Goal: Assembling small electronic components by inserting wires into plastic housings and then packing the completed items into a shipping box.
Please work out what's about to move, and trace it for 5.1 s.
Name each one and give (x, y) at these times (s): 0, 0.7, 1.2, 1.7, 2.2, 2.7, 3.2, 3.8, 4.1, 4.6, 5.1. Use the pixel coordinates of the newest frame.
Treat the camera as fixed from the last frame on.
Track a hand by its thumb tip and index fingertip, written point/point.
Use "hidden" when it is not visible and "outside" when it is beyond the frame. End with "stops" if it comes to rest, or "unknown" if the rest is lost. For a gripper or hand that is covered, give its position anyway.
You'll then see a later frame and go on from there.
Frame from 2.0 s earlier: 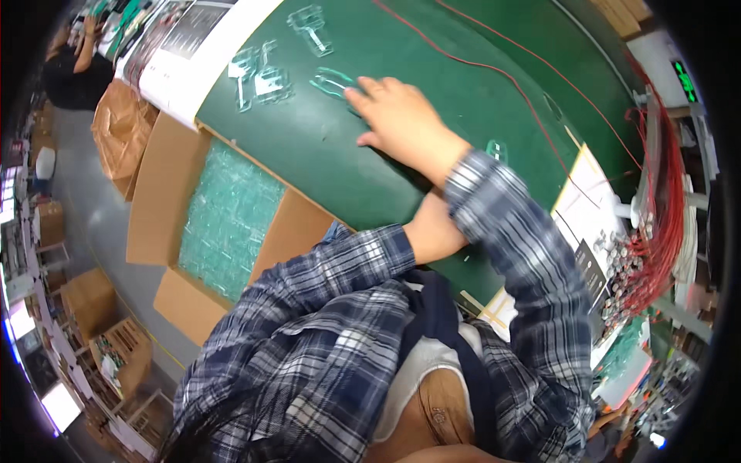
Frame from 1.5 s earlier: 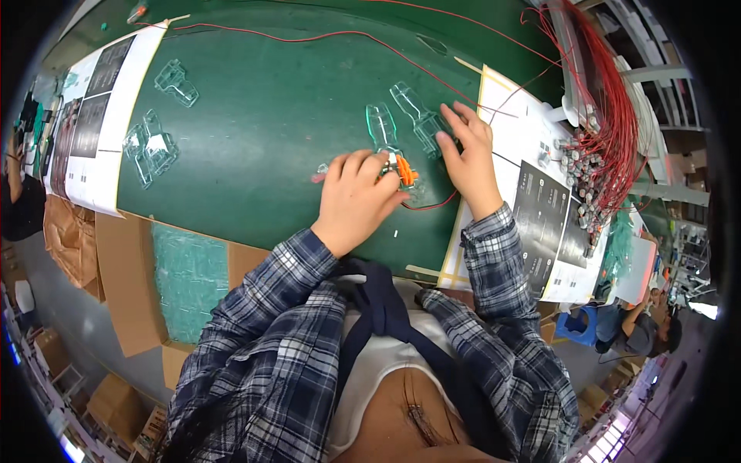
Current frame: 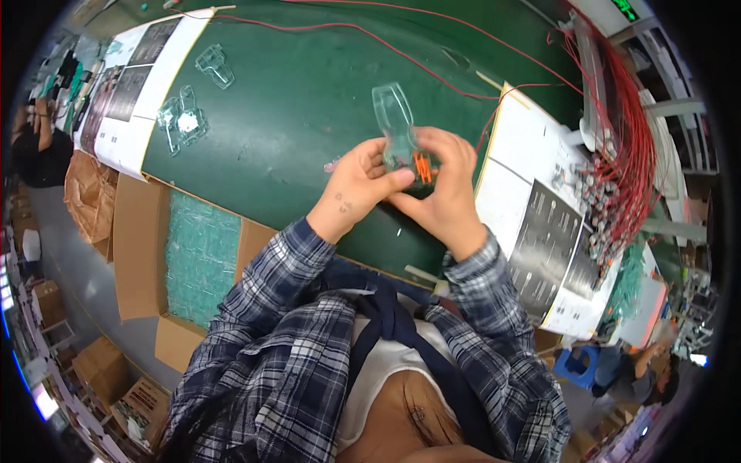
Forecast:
clear green plastic shell half: (396, 125) outside outside outside hidden hidden hidden hidden hidden hidden hidden
clear housing with orange gears: (408, 154) outside outside stops
bunch of clear green plastic shells: (206, 216) (206, 216) (206, 216) (206, 216) (212, 199) (214, 200) stops
left hand: (409, 188)/(400, 138) outside/(350, 1) (257, 195)/(231, 178) (206, 293)/(196, 289) (191, 195)/(180, 195) (193, 192)/(185, 192) (195, 193)/(195, 193) (200, 199)/(203, 202) (201, 194)/(206, 202) stops
right hand: (395, 182)/(414, 127) (415, 90)/(416, 55) (407, 122)/(391, 101) (216, 259)/(211, 244) (244, 198)/(254, 202) (241, 198)/(247, 199) (238, 203)/(248, 196) (241, 211)/(249, 208) (235, 203)/(245, 203) (215, 196)/(226, 201) (220, 191)/(231, 199)

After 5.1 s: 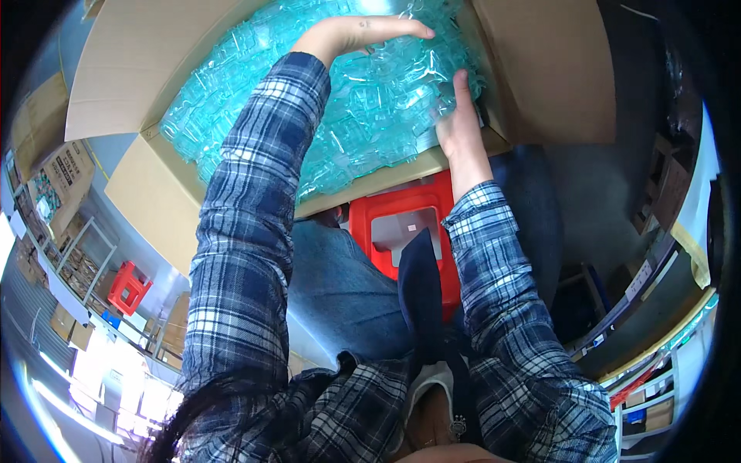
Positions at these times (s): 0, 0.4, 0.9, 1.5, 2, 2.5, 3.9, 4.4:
bunch of clear green plastic shells: (423, 69) (424, 66) (384, 77) (666, 384) (671, 306) (670, 348) stops
bunch of clear green plastic shells: (321, 98) (321, 98) (321, 98) (321, 98) (321, 98) (321, 98) (347, 83) (361, 87)
left hand: (453, 36)/(417, 37) (428, 27)/(413, 30) (274, 19)/(333, 22) unknown
right hand: (458, 68)/(435, 71) (465, 59)/(436, 53) (526, 84)/(440, 25) (666, 384)/(681, 353) (669, 327)/(669, 321) (482, 358)/(503, 325) (371, 116)/(368, 113) (376, 108)/(368, 99)

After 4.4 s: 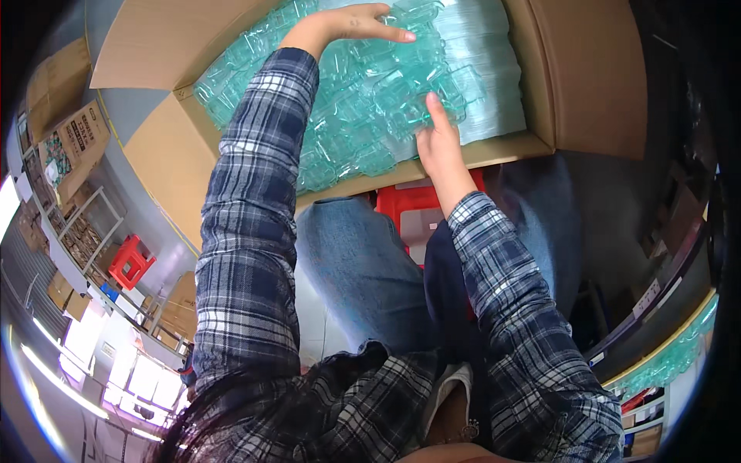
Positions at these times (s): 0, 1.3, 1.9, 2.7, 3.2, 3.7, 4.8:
bunch of clear green plastic shells: (411, 75) (634, 428) (647, 343) (636, 349) stops
clear housing with orange gears: (641, 379) (641, 379) (641, 379) (641, 379) hidden (596, 406) (565, 370)

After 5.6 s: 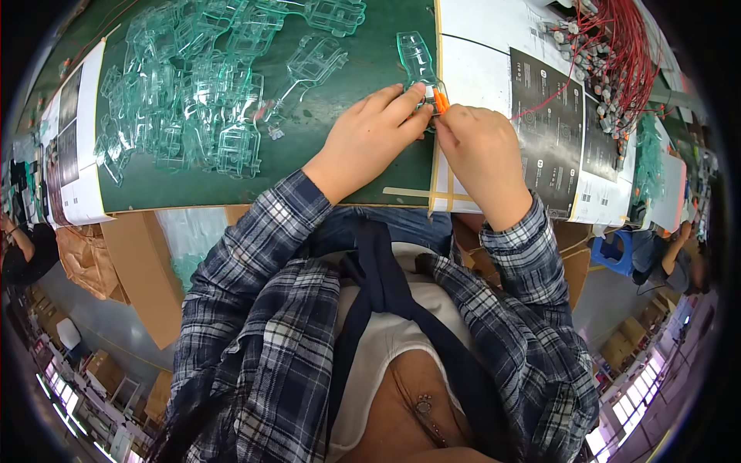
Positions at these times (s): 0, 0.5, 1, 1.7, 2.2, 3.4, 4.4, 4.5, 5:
clear housing with orange gears: (426, 86) (428, 93) (415, 89) (424, 92) (426, 97) outside outside stops
small motor with red wire: (430, 91) (430, 93) (428, 92) (425, 90) (423, 94) outside outside stops
clear green plastic shell half: (304, 72) (304, 72) (304, 72) (464, 72) (420, 74) outside outside stops
clear housing with orange gears: hidden hidden outside outside outside outside outside outside (405, 123)
small motor with red wire: hidden hidden hidden hidden hidden hidden (514, 46) (459, 119) (448, 89)
left hand: (411, 131)/(425, 106) (413, 132)/(424, 108) (434, 129)/(428, 112) (429, 140)/(430, 92) (416, 133)/(400, 65) outside outside outside (400, 92)/(427, 76)
right hand: (443, 123)/(448, 121) (446, 139)/(448, 134) (392, 88)/(375, 70) (463, 121)/(479, 82) (413, 123)/(435, 80) (471, 69)/(467, 59) (512, 76)/(508, 55) (478, 122)/(467, 96) (461, 117)/(460, 89)

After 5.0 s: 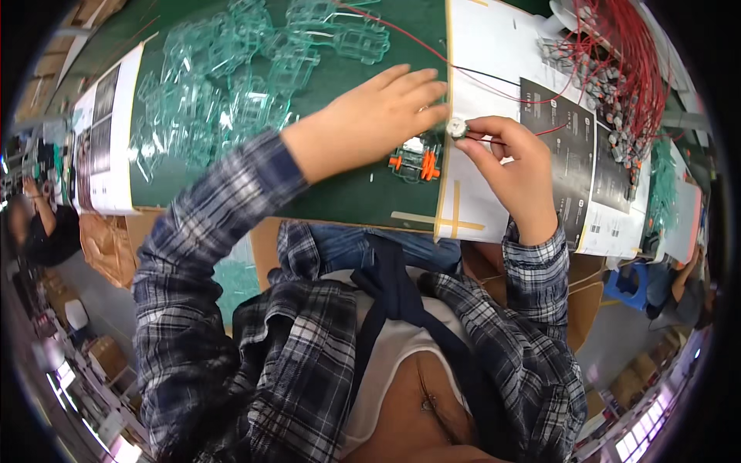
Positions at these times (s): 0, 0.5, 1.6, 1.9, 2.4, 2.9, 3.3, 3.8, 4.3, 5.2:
clear housing with orange gears: (416, 156) (426, 130) (431, 136) (431, 140) (422, 137) (420, 135) (414, 133) (420, 132) (422, 136) outside
small motor with red wire: (457, 126) (418, 145) (434, 143) (434, 141) (426, 144) (425, 143) (417, 136) (421, 131) (424, 137) outside
clear green plastic shell half: (350, 41) (350, 41) (350, 41) (350, 41) (350, 41) (456, 72) (478, 104) (412, 111) (413, 112) outside
left hand: (413, 127)/(437, 113) (403, 183)/(410, 162) (419, 175)/(434, 153) (418, 178)/(431, 154) (435, 179)/(427, 164) (430, 183)/(422, 166) (427, 179)/(422, 144) (420, 170)/(404, 115) (421, 174)/(395, 116) outside
right hand: (468, 153)/(468, 126) (426, 146)/(431, 141) (439, 183)/(446, 182) (450, 186)/(451, 177) (431, 137)/(428, 113) (460, 93)/(459, 66) (475, 148)/(492, 107) (413, 163)/(436, 120) (408, 165)/(427, 125) (480, 136)/(474, 121)

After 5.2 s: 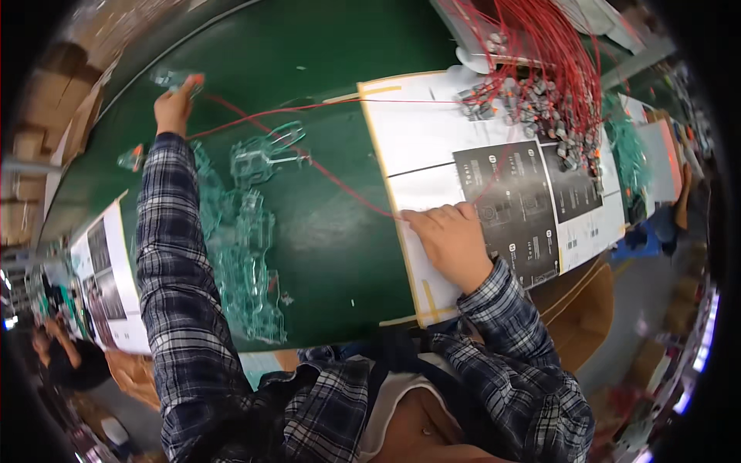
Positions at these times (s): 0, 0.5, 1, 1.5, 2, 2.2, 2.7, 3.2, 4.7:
clear housing with orange gears: (185, 82) (163, 109) (163, 109) (163, 109) (163, 109) (163, 109) (163, 109) (163, 109) hidden
small motor with red wire: (189, 84) (165, 111) (165, 111) (165, 111) (165, 111) (165, 111) (165, 111) (165, 111) hidden
clear green plastic shell half: (173, 79) (158, 108) (158, 108) (158, 108) (158, 108) (158, 108) (158, 108) (158, 108) hidden
small motor with red wire: hidden (501, 106) (484, 156) (475, 123) (472, 116) (470, 114) hidden hidden hidden
left hand: (191, 89)/(189, 103) (331, 70)/(329, 45) (353, 149)/(355, 147) (207, 63)/(207, 57) (216, 237)/(211, 209) (319, 311)/(319, 290) (396, 335)/(402, 320) (325, 362)/(318, 352) (297, 365)/(283, 366)
right hand: (428, 219)/(419, 206) (507, 122)/(503, 107) (491, 169)/(486, 158) (474, 136)/(473, 123) (477, 128)/(479, 109) (471, 129)/(473, 109) (387, 39)/(364, 40) (327, 91)/(312, 86) (310, 291)/(284, 291)

